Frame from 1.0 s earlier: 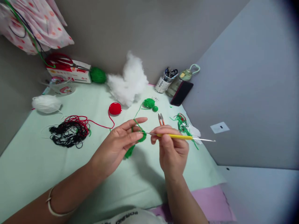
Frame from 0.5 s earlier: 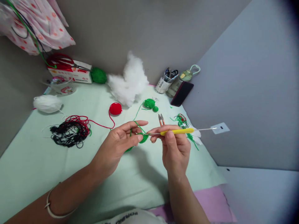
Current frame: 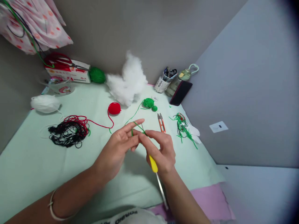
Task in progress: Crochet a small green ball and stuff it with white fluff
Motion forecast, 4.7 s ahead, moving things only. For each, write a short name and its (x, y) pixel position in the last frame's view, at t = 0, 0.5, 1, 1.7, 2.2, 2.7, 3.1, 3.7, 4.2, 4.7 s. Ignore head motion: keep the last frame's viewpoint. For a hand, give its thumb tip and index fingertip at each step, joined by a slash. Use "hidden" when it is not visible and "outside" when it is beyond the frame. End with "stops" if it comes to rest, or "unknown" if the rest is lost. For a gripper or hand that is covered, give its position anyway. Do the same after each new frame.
yellow-handled crochet hook: (154, 165) (164, 152) (174, 133) (174, 153) (181, 140) (175, 129) (173, 137) (171, 132) (174, 131) (172, 137)
left hand: (146, 133)/(145, 120) (147, 131)/(145, 119) (147, 132)/(148, 121) (142, 133)/(144, 122) (143, 130)/(146, 121) (147, 136)/(151, 124) (148, 134)/(147, 121) (146, 129)/(144, 114) (145, 132)/(144, 116) (146, 131)/(147, 119)
right hand: (147, 143)/(139, 139) (148, 138)/(141, 132) (159, 129)/(152, 128) (154, 144)/(147, 138) (165, 135)/(158, 133) (169, 126)/(160, 129) (155, 134)/(148, 131) (154, 129)/(149, 128) (161, 127)/(154, 126) (158, 131)/(153, 131)

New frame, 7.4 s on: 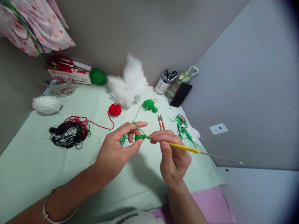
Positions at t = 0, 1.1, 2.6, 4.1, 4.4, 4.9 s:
yellow-handled crochet hook: (181, 147) (153, 168) (171, 135) (182, 141) (174, 137) (180, 136)
left hand: (141, 138)/(147, 125) (147, 134)/(146, 121) (145, 132)/(149, 124) (145, 133)/(146, 122) (146, 135)/(149, 124) (144, 135)/(146, 123)
right hand: (163, 141)/(155, 140) (147, 143)/(137, 141) (156, 131)/(148, 132) (167, 135)/(160, 134) (160, 132)/(153, 132) (168, 134)/(158, 135)

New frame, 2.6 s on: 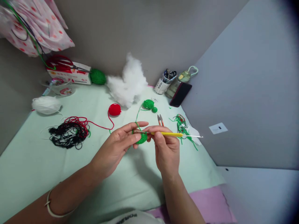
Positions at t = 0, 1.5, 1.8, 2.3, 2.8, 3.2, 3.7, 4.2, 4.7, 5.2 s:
yellow-handled crochet hook: (170, 134) (181, 141) (174, 137) (179, 136) (159, 166) (171, 144) (171, 138) (175, 147) (170, 139) (171, 137)
right hand: (156, 131)/(148, 132) (167, 135)/(160, 134) (159, 132)/(152, 132) (167, 134)/(157, 135) (149, 144)/(141, 140) (152, 138)/(146, 134) (157, 134)/(150, 133) (155, 140)/(148, 136) (156, 134)/(148, 133) (159, 133)/(152, 133)

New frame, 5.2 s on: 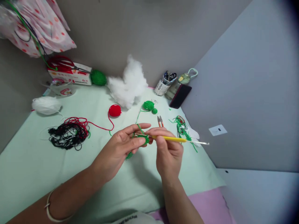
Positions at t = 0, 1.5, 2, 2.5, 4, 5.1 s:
yellow-handled crochet hook: (172, 139) (182, 140) (174, 131) (176, 155) (178, 135) (173, 150)
small green crochet piece: (145, 141) (141, 137) (141, 139) (139, 138) (143, 141) (142, 141)
left hand: (147, 134)/(149, 123) (145, 134)/(148, 126) (144, 137)/(149, 127) (144, 137)/(146, 124) (146, 141)/(150, 127) (144, 134)/(150, 128)
right hand: (160, 135)/(153, 135) (165, 135)/(158, 133) (166, 130)/(156, 133) (156, 148)/(149, 141) (168, 134)/(158, 136) (159, 141)/(153, 136)

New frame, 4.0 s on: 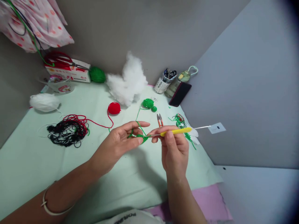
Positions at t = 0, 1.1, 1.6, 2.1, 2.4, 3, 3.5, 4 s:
yellow-handled crochet hook: (178, 131) (173, 146) (175, 131) (178, 148) (181, 150) (182, 146) (177, 132) (157, 163)
left hand: (145, 137)/(149, 124) (143, 131)/(149, 125) (148, 139)/(154, 127) (146, 137)/(148, 124) (145, 132)/(147, 122) (143, 131)/(149, 124) (144, 135)/(148, 125) (147, 135)/(150, 124)
right hand: (168, 130)/(158, 133) (159, 138)/(153, 133) (167, 129)/(158, 131) (158, 143)/(151, 137) (161, 141)/(153, 137) (164, 138)/(158, 134) (168, 131)/(158, 133) (148, 142)/(142, 138)

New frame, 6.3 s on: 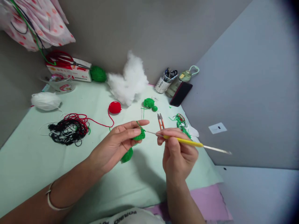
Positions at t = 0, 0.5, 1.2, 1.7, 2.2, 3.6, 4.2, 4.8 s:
yellow-handled crochet hook: (184, 141) (177, 129) (184, 146) (161, 159) (174, 131) (182, 136) (180, 132) (185, 144)
small green crochet piece: (140, 134) (145, 140) (143, 137) (142, 141) (146, 140) (140, 133) (143, 137) (141, 134)
left hand: (145, 130)/(148, 123) (145, 136)/(150, 126) (147, 133)/(151, 124) (146, 131)/(150, 122) (150, 136)/(154, 125) (142, 128)/(147, 120) (146, 135)/(148, 121) (145, 130)/(149, 123)
right hand: (167, 136)/(160, 133) (170, 128)/(159, 131) (166, 139)/(157, 135) (151, 141)/(144, 136) (163, 128)/(156, 129) (170, 131)/(162, 131) (170, 130)/(159, 132) (166, 137)/(158, 132)

